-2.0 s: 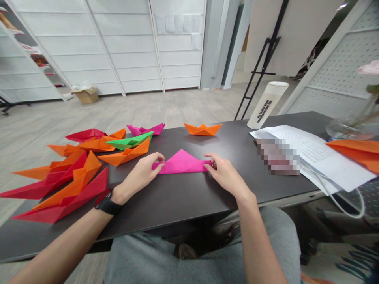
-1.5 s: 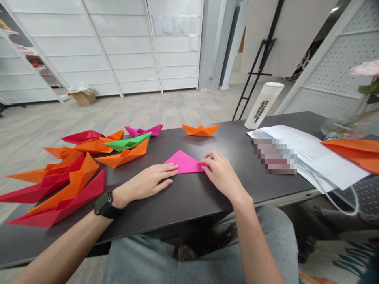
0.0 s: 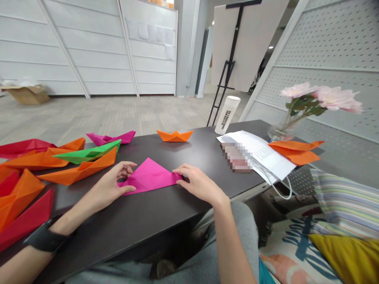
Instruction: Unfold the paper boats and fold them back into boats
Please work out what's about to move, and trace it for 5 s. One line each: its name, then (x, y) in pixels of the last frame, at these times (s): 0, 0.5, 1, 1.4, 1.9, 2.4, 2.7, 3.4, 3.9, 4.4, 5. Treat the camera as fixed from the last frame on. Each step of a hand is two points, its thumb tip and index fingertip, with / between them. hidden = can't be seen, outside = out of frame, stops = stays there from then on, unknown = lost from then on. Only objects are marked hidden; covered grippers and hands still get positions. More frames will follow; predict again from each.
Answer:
pink folded origami paper: (149, 177) (150, 180) (157, 183) (153, 179) (153, 180) (148, 185) (144, 184) (137, 188) (135, 194) (132, 194) (133, 187)
left hand: (138, 185)/(136, 168) (139, 186)/(137, 186) (136, 184)/(136, 187) (133, 186)/(141, 169) (138, 189)/(147, 187) (138, 181)/(141, 184) (137, 177)/(137, 179) (137, 186)/(138, 187) (136, 190)/(143, 185) (136, 190)/(139, 186) (135, 193)/(140, 180)
right hand: (180, 181)/(171, 174) (180, 178)/(174, 175) (181, 191)/(174, 176) (181, 179)/(171, 176) (175, 178)/(164, 178) (169, 181)/(165, 179) (165, 187)/(163, 182) (164, 187)/(171, 184) (165, 189)/(163, 191) (169, 195)/(161, 193) (164, 177)/(169, 163)

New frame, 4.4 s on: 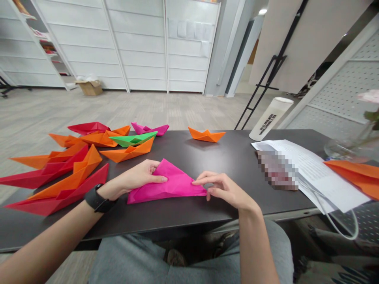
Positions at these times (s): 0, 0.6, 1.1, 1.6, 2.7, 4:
pink folded origami paper: (168, 183) (168, 177) (169, 175) (168, 175) (186, 153) (187, 152)
left hand: (171, 181)/(173, 178) (170, 183)/(173, 172) (170, 181)/(172, 171) (170, 181)/(174, 169) (164, 159)/(160, 150) (162, 155)/(162, 158)
right hand: (202, 193)/(193, 189) (197, 174)/(202, 162) (196, 175)/(197, 186) (194, 177)/(195, 186) (209, 161)/(204, 162) (210, 162)/(208, 159)

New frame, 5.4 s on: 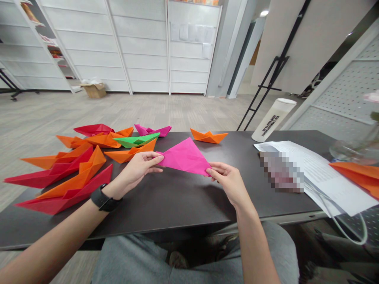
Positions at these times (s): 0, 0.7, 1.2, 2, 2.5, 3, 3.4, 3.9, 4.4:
left hand: (166, 159)/(163, 160) (167, 159)/(161, 157) (165, 157)/(160, 156) (166, 158)/(165, 157) (169, 166)/(164, 160) (167, 164)/(166, 157) (168, 170)/(168, 165) (169, 167)/(167, 163) (168, 171)/(166, 163)
right hand: (206, 169)/(205, 165) (208, 165)/(208, 164) (209, 164)/(209, 163) (209, 165)/(210, 164) (209, 165)/(210, 167) (211, 164)/(207, 166) stops

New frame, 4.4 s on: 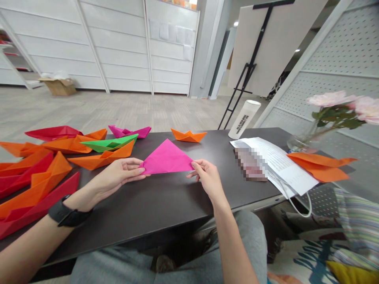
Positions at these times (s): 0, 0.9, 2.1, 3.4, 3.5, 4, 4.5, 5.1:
pink folded origami paper: (167, 159) (166, 160) (153, 172) (156, 165) (156, 178) (157, 181) (163, 177) (162, 184)
left hand: (146, 173)/(144, 165) (148, 169)/(144, 170) (148, 177)/(144, 173) (153, 183)/(153, 175) (152, 178)/(150, 173) (144, 172)/(135, 177) (147, 172)/(141, 170) (144, 174)/(141, 173)
right hand: (191, 162)/(191, 165) (190, 163)/(186, 170) (157, 189)/(151, 174) (159, 181)/(152, 183) (168, 177)/(160, 181) (176, 175)/(172, 165) (179, 172)/(172, 170) (179, 174)/(174, 170)

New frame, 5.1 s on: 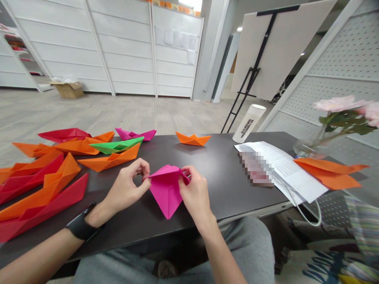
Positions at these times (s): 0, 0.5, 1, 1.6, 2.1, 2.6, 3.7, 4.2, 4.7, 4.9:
left hand: (150, 177)/(148, 176) (155, 180)/(153, 176) (150, 182)/(166, 177) (155, 190)/(167, 185) (156, 196)/(164, 193) (159, 185)/(160, 183) (159, 200)/(170, 188) (148, 197)/(155, 193) stops
right hand: (184, 178)/(179, 174) (183, 178)/(176, 173) (188, 182)/(171, 172) (181, 195)/(166, 187) (178, 201)/(169, 193) (183, 189)/(173, 178) (172, 199)/(162, 186) (193, 196)/(186, 187) (193, 196)/(186, 182) (191, 197)/(183, 188)

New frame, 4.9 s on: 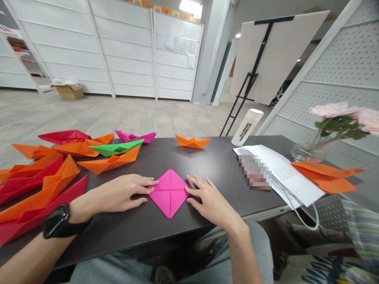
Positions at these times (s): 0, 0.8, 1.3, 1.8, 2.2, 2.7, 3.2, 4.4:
pink folded origami paper: (170, 192) (171, 184) (171, 178) (159, 166) (161, 174) (171, 183) (170, 185) (171, 182)
left hand: (145, 200)/(156, 195) (150, 191)/(158, 189) (152, 189)/(156, 186) (162, 184)/(161, 174) (158, 191)/(154, 196) (153, 196)/(162, 184) (157, 200)/(163, 188) (160, 181)/(160, 184)
right hand: (190, 201)/(182, 190) (191, 202)/(191, 194) (191, 179)/(184, 178) (147, 205)/(155, 177) (166, 193)/(162, 191) (191, 196)/(181, 193) (178, 198)/(176, 190) (188, 184)/(178, 184)

